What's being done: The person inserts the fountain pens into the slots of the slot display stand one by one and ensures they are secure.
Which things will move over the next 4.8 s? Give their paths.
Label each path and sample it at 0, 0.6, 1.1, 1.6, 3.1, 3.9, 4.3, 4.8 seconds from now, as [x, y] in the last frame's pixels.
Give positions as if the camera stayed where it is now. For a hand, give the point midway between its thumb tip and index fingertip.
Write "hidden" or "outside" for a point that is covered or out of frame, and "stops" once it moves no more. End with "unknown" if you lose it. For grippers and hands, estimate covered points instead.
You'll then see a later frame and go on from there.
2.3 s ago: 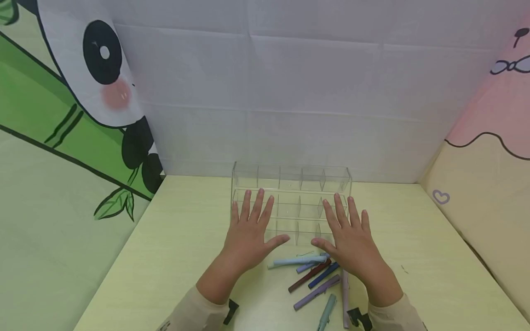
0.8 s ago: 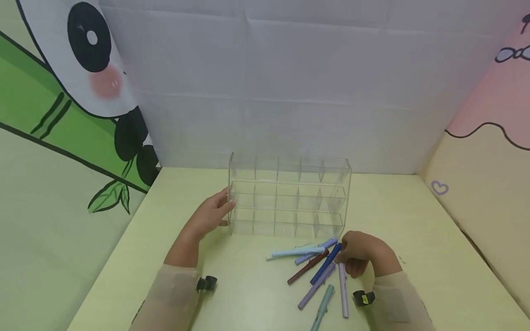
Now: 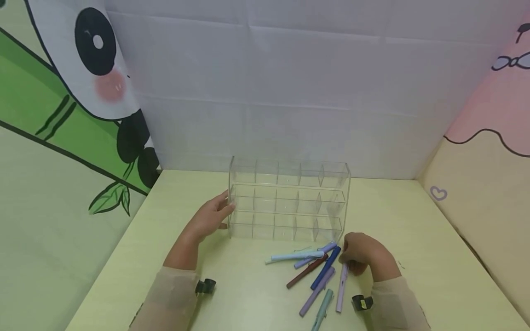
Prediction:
pale lavender fountain pen: [342, 285] [346, 256] [355, 234] [338, 222] [286, 155] [275, 167] stops
right hand: [336, 257] [342, 231] [339, 201] [329, 192] [291, 136] [279, 156] [302, 144] [327, 224]

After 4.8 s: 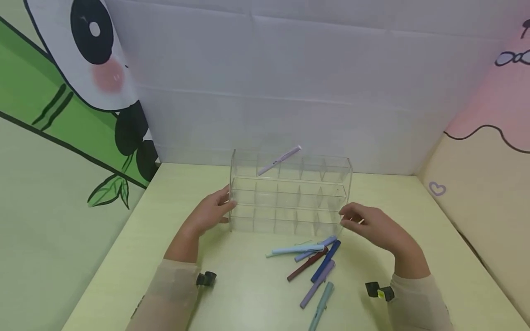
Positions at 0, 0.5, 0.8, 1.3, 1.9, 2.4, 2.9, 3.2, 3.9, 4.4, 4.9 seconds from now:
light blue fountain pen: [298, 249] [298, 249] [298, 250] [304, 237] [308, 230] [320, 206] [323, 145] [319, 146] [301, 164] stops
right hand: [330, 216] [312, 250] [313, 249] [309, 230] [299, 219] [315, 183] [328, 125] [325, 127] [305, 150] [306, 149] [346, 151]

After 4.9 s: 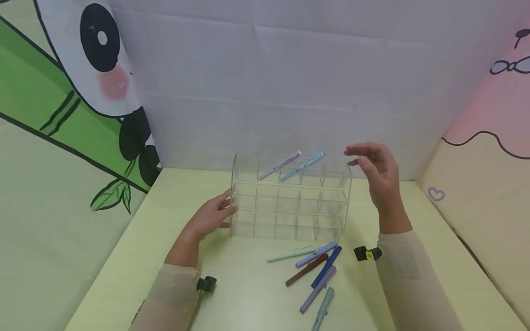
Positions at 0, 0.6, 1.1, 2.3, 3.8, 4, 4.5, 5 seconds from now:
mint green fountain pen: [292, 255] [292, 255] [292, 255] [299, 256] [319, 222] [339, 183] [346, 156] [328, 167]
right hand: [347, 156] [304, 229] [295, 245] [310, 254] [315, 196] [341, 162] [353, 139] [337, 152]

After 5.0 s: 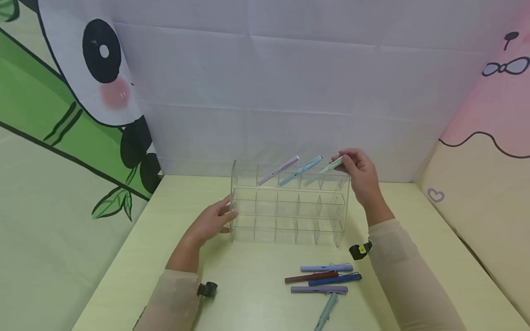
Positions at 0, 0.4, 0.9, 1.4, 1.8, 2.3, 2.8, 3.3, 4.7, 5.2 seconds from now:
gray-teal fountain pen: [326, 314] [326, 314] [326, 314] [326, 314] [326, 314] [321, 319] [320, 321] [322, 297] [302, 187] [281, 197]
right hand: [333, 155] [331, 160] [336, 158] [360, 179] [325, 245] [322, 293] [321, 297] [325, 284] [311, 177] [290, 187]

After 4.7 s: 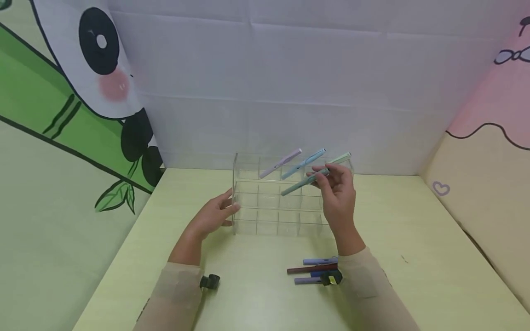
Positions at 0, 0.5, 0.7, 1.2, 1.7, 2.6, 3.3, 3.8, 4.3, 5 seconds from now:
gray-teal fountain pen: [305, 182] [283, 192] [279, 193] stops
periwinkle blue fountain pen: [326, 261] [326, 261] [326, 261] [326, 261] [326, 261] [329, 258] [338, 237] [323, 236] [324, 223] [320, 187]
right hand: [314, 172] [293, 181] [288, 184] [287, 184] [321, 185] [343, 260] [339, 231] [322, 228] [322, 207] [329, 177]

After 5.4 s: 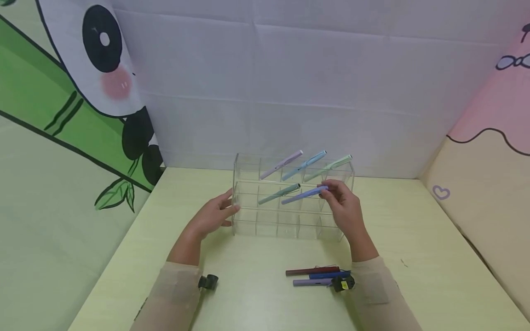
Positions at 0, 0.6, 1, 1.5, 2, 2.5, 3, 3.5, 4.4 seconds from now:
maroon fountain pen: [312, 270] [312, 270] [312, 270] [312, 270] [313, 271] [313, 270] [314, 263] [333, 247] [335, 215]
right hand: [314, 187] [309, 189] [333, 186] [322, 249] [326, 269] [326, 272] [327, 262] [330, 237] [333, 200]

